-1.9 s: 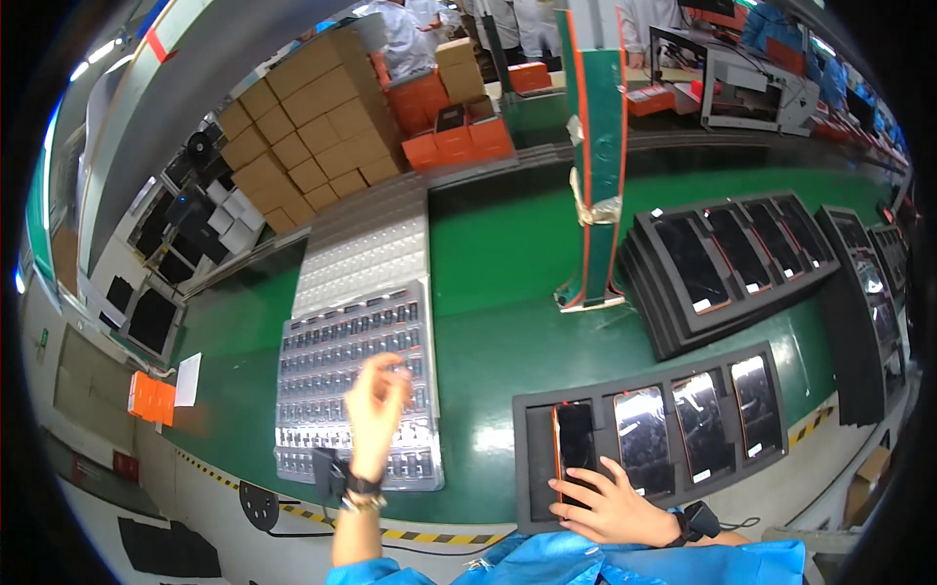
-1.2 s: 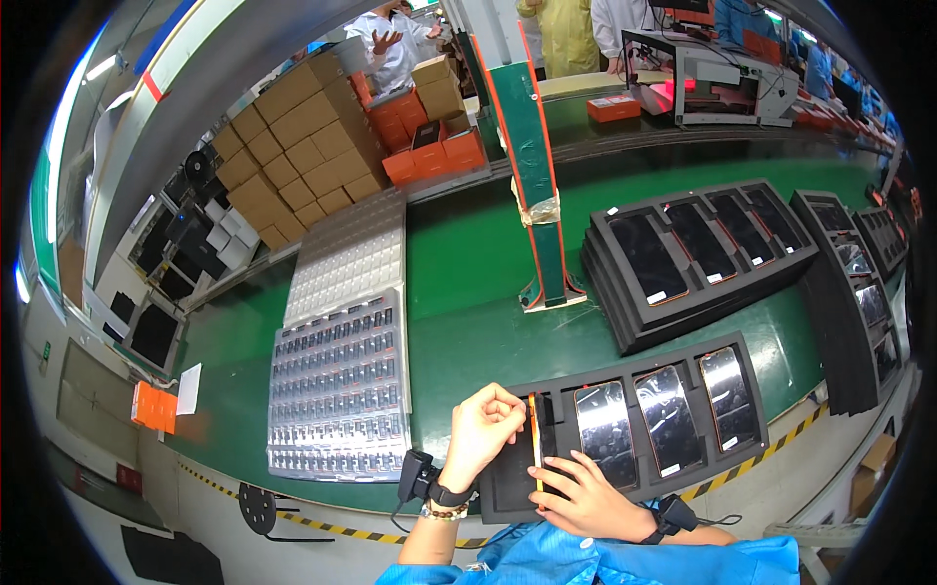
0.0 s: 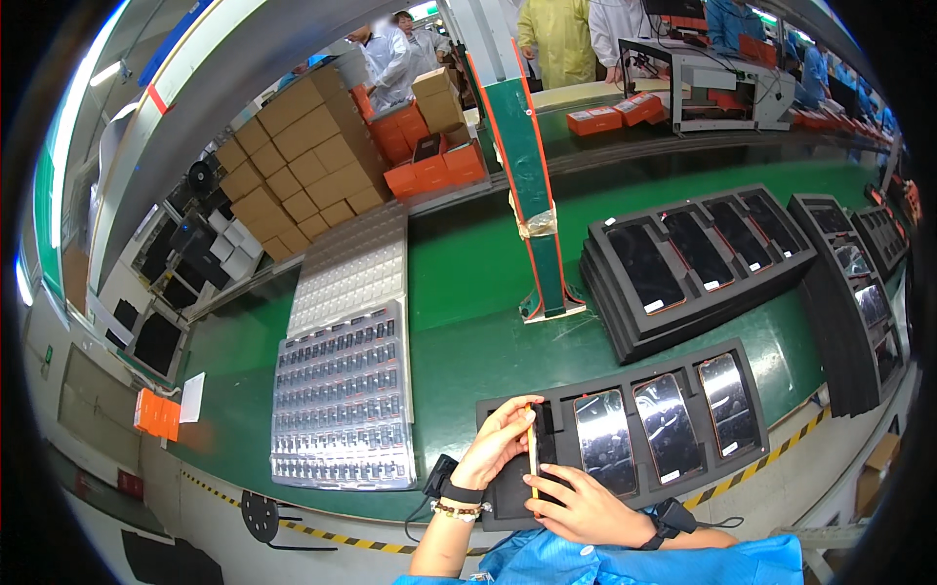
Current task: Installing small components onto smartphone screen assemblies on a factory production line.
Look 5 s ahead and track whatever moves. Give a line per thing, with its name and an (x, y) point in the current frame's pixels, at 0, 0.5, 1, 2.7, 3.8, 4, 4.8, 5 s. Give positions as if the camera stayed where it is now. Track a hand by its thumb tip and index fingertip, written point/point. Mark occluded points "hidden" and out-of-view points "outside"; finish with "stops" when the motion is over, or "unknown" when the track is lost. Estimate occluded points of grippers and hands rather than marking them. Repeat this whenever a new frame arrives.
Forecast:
orange-edged smartphone: (536, 453) (531, 451) (530, 474) stops
left hand: (531, 413)/(542, 400) (398, 395)/(395, 386) (291, 388)/(282, 385) (486, 432)/(483, 417) (583, 404)/(583, 402) (586, 402)/(584, 400) (601, 400)/(602, 386) (596, 400)/(593, 385)
right hand: (543, 521)/(532, 507) (531, 527)/(519, 508) (599, 496)/(587, 467) (583, 500)/(598, 488) (596, 501)/(605, 481) (595, 501)/(604, 481) (598, 500)/(606, 481) (591, 505)/(601, 482)

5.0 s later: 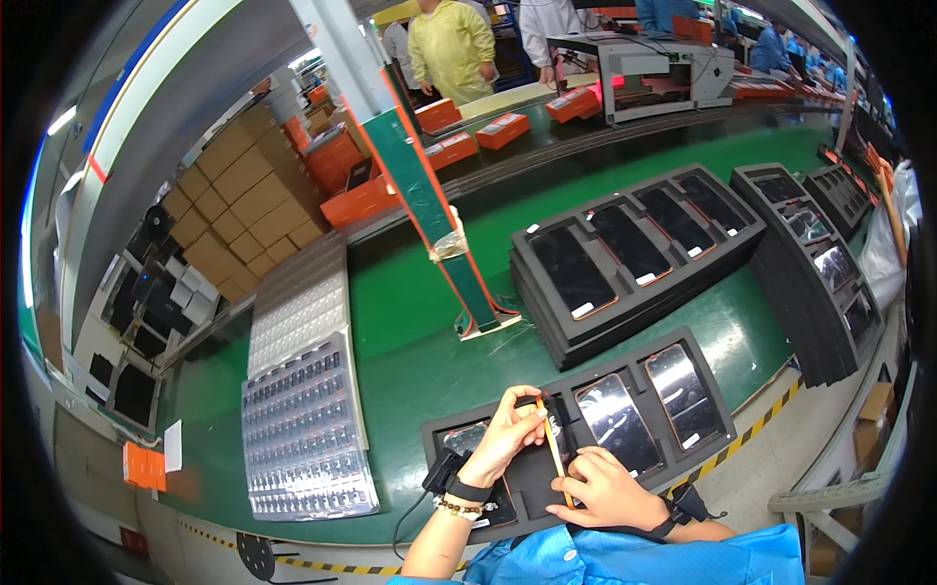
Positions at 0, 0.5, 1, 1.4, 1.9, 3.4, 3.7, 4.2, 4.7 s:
left hand: (544, 409)/(541, 394) (381, 405)/(381, 401) (357, 360)/(346, 356) (345, 353)/(340, 359) (495, 409)/(493, 397) (589, 393)/(609, 387) (585, 393)/(605, 385) (592, 392)/(613, 387) (615, 387)/(617, 362)
right hand: (552, 513)/(558, 490) (572, 509)/(567, 482) (622, 483)/(616, 462) (621, 483)/(616, 466) (615, 472)/(606, 459) (628, 456)/(627, 449) stops

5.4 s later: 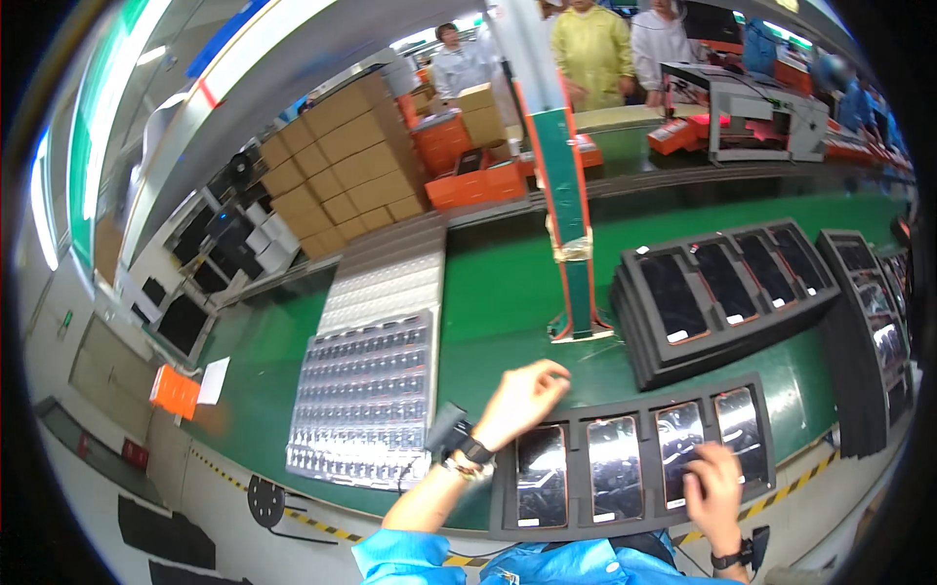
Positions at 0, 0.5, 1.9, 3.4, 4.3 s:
left hand: (566, 384)/(564, 375) (409, 340)/(398, 342) (714, 402)/(716, 394) (712, 394)/(710, 414) (724, 398)/(723, 393)
right hand: (690, 482)/(693, 470) (728, 471)/(754, 431) (741, 454)/(752, 443) (729, 461)/(735, 437) (733, 462)/(745, 438)

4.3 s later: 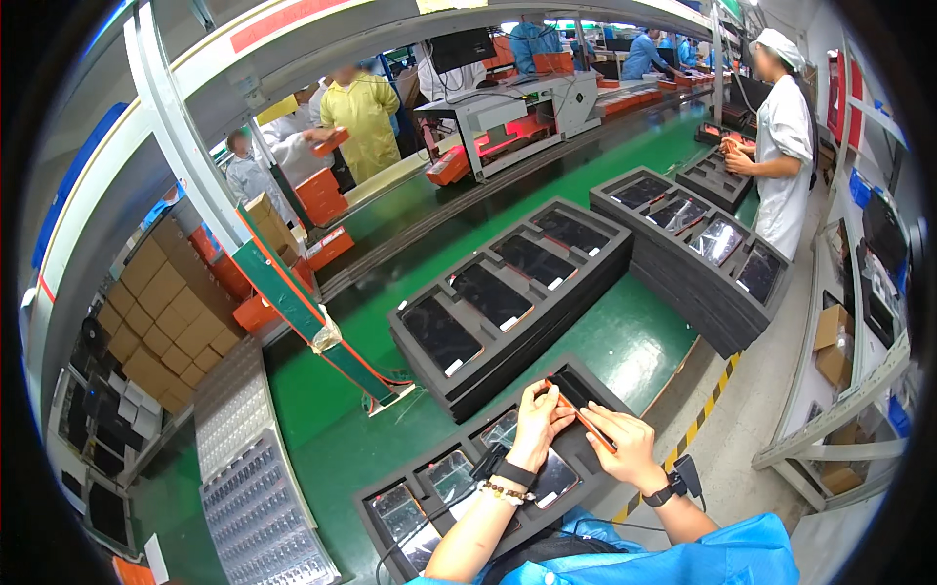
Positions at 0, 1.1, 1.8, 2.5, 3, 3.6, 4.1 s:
black foam phone tray: (505, 475) (498, 476) (579, 443) (704, 221) (697, 219) stops
orange-edged smartphone: (578, 405) (765, 259) stops
left hand: (553, 388)/(553, 383) (472, 570)/(470, 552) (497, 544)/(513, 543) (480, 535)/(479, 513) (503, 527)/(504, 506) (502, 530)/(503, 511) (504, 530)/(507, 513)
right hand: (592, 436)/(588, 412) (595, 429)/(601, 406) (731, 480)/(721, 441) (777, 282)/(775, 282) (766, 276)/(764, 276) (771, 277)/(769, 276) (774, 274)/(774, 276)

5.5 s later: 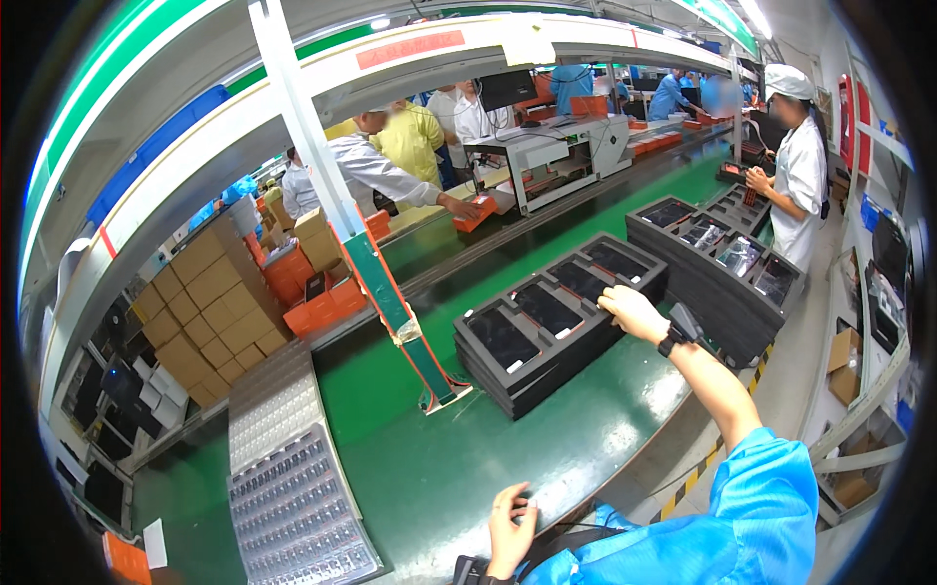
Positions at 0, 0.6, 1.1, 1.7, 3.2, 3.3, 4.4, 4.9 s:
black foam phone tray: (565, 298) (567, 454) (539, 470) stops
orange-edged smartphone: (502, 338) (502, 338) (502, 338) (502, 338) (458, 498) (458, 499) (447, 506) (447, 506)
left hand: (532, 507)/(524, 488) (476, 535)/(463, 526) (458, 563)/(436, 563) (307, 460)/(297, 464) (438, 475)/(439, 490) (439, 474)/(439, 489) (331, 464)/(327, 460) (299, 467)/(292, 473)
right hand: (615, 323)/(607, 313) (622, 500)/(611, 490) (532, 530)/(524, 515) (472, 565)/(462, 555) (496, 555)/(472, 547) (497, 555)/(472, 547) (479, 568)/(464, 555) (500, 561)/(477, 538)

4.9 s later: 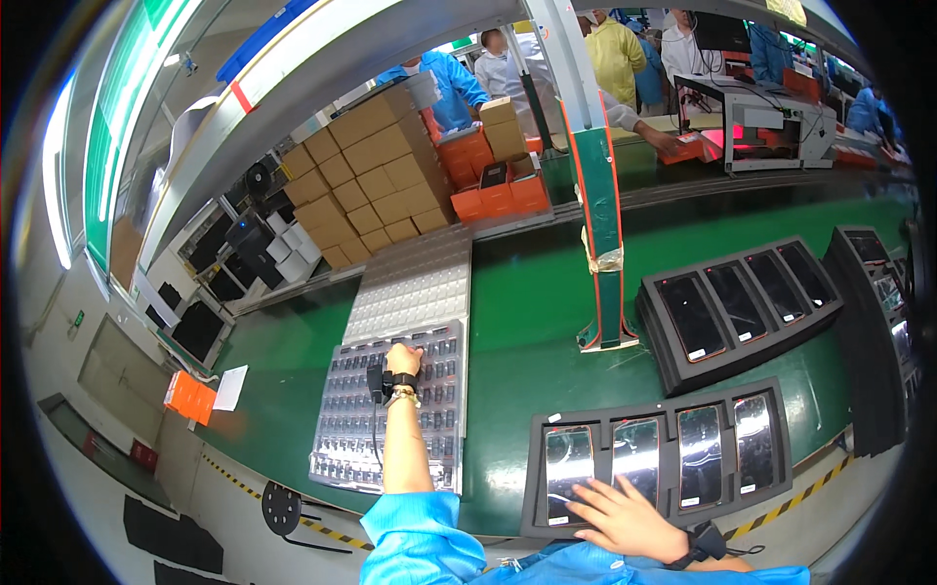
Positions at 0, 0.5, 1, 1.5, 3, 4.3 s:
left hand: (421, 351)/(410, 355) (552, 417)/(548, 398) (598, 442)/(589, 445) (625, 419)/(615, 427) (415, 343)/(407, 348) (671, 409)/(667, 427)
right hand: (576, 538)/(571, 504) (607, 538)/(597, 510) (624, 519)/(637, 515) (621, 520)/(633, 517) (681, 505)/(680, 485) (691, 491)/(689, 478)

